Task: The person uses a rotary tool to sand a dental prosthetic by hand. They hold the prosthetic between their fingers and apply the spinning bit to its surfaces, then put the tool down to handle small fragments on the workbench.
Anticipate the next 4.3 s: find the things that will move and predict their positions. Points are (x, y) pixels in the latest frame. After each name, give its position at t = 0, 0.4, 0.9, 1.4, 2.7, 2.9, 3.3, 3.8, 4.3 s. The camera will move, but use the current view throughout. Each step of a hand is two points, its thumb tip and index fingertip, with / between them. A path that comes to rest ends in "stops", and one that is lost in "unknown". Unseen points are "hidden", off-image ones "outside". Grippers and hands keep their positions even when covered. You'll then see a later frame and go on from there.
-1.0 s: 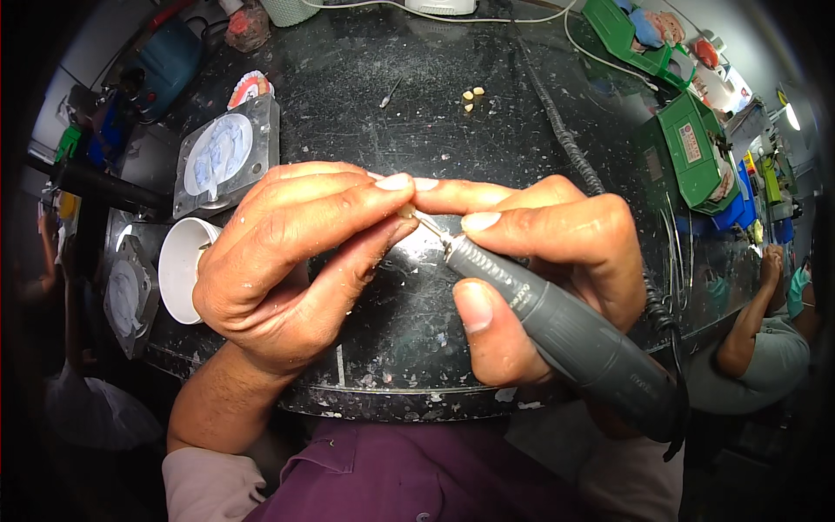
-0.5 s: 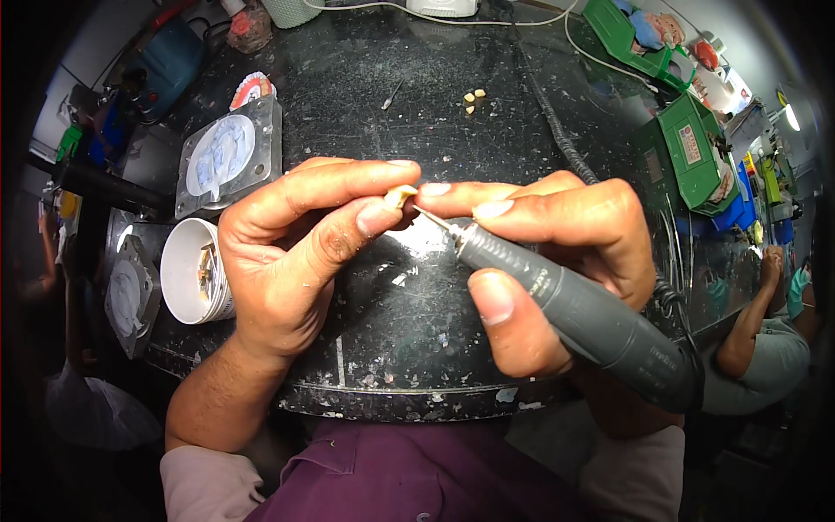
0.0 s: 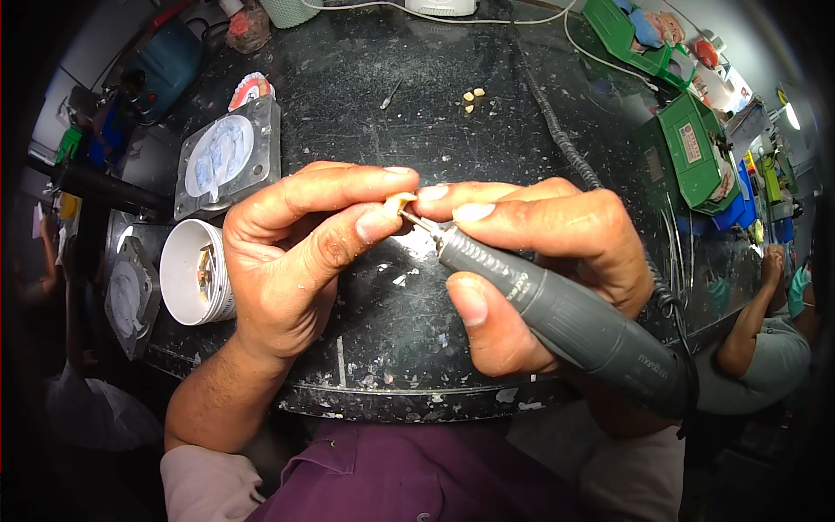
grey rotary handpiece: (564, 317) (573, 314) (565, 312) (579, 304) (665, 152) (625, 258) (567, 219) (607, 146) (598, 127)
small ivory dental crown: (399, 202) (386, 182) (398, 190) (403, 195) (360, 214) (355, 216) (360, 273) (441, 186) (441, 186)
small ivory tooth piece: hidden hidden hidden hidden (547, 232) (531, 220) (498, 197) hidden hidden
small ivory tooth piece: (468, 108) (468, 108) (468, 108) (468, 108) (468, 108) (468, 108) (468, 108) (468, 108) (505, 130)
left hand: (378, 223)/(388, 175) (357, 200)/(381, 152) (351, 190)/(400, 160) (352, 200)/(397, 164) (354, 198)/(345, 184) (331, 205)/(355, 199) (320, 265)/(356, 244) (409, 163)/(403, 152) (458, 104)/(445, 90)
right hand: (447, 281)/(484, 214) (459, 268)/(496, 208) (459, 269)/(490, 211) (479, 265)/(504, 196) (594, 70)/(583, 63) (544, 242)/(552, 218) (501, 196)/(505, 178) (532, 94)/(543, 87) (547, 82)/(557, 81)

